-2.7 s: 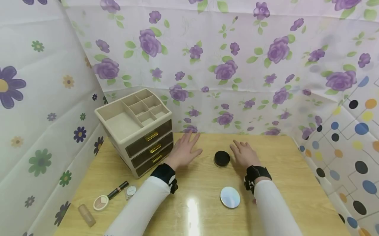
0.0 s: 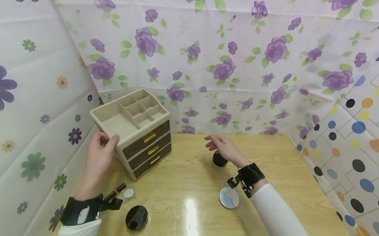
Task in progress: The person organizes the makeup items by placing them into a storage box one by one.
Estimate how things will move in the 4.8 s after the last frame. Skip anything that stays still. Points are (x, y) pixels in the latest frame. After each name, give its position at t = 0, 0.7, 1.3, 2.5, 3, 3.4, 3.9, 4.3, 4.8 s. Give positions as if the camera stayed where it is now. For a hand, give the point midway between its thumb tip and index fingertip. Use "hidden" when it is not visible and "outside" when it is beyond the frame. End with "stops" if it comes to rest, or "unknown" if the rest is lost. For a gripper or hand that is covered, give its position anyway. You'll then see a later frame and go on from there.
beige makeup storage box: (134, 134) (135, 134) (140, 133) (176, 131) (185, 132) stops
translucent drawer with gold handle: (148, 138) (148, 138) (151, 139) (178, 142) (186, 142) (185, 141) stops
left hand: (115, 135) (114, 135) (116, 134) (148, 128) (158, 125) (156, 123) stops
right hand: (205, 136) (203, 135) (203, 136) (221, 140) (204, 148) (187, 155) (180, 142) stops

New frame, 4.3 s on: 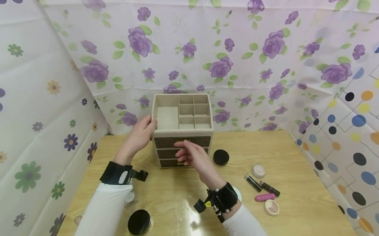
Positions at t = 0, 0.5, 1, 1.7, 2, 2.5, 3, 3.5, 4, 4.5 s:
translucent drawer with gold handle: (182, 141) (182, 142) (182, 144) (182, 154) (182, 157) (183, 160) stops
right hand: (178, 142) (177, 143) (177, 145) (176, 159) (176, 162) (176, 167) (175, 170) (176, 172) (177, 172) (176, 175)

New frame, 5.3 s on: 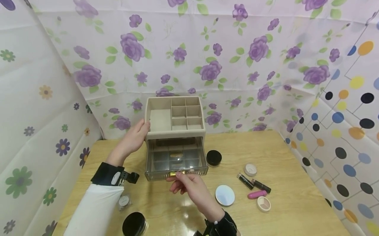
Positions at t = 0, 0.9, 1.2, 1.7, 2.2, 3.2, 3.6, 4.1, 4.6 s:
black lipstick tube with clear end: (245, 182) (245, 182) (245, 182) (244, 181) (244, 180) (241, 180) (240, 177) (238, 173) (232, 165)
right hand: (170, 177) (184, 182) (196, 181) (227, 174) (237, 176) (235, 179) (233, 175) (228, 168) (226, 154)

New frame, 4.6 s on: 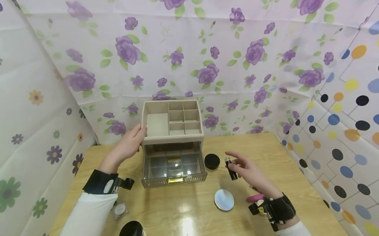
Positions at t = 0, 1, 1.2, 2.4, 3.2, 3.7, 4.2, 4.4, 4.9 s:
black lipstick tube with clear end: (231, 169) (217, 156) (205, 155) (173, 162) (168, 165) (151, 170) stops
right hand: (224, 158) (209, 145) (197, 144) (165, 156) (159, 164) (154, 161) (155, 163) (156, 163) (196, 152)

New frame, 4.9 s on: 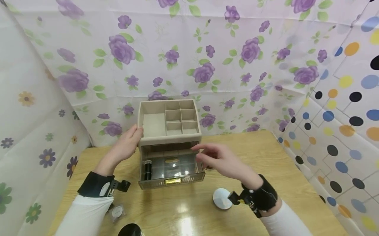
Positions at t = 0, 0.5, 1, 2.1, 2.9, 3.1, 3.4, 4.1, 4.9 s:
black lipstick tube with clear end: (259, 186) (259, 186) (259, 186) (260, 182) (264, 180) (265, 180) (264, 180) (269, 179) (239, 154)
right hand: (193, 151) (244, 153) (257, 179) (255, 184) (258, 181) (258, 181) (259, 180) (261, 176) (232, 148)

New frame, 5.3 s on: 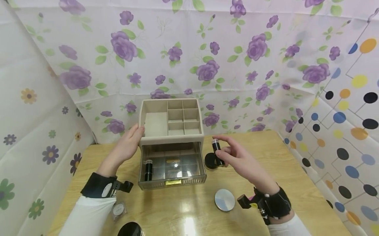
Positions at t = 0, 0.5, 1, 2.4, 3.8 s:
black lipstick tube with clear end: (218, 153) (195, 151) (178, 158) (163, 168) (156, 171)
right hand: (212, 144) (190, 143) (170, 152) (156, 164) (153, 164)

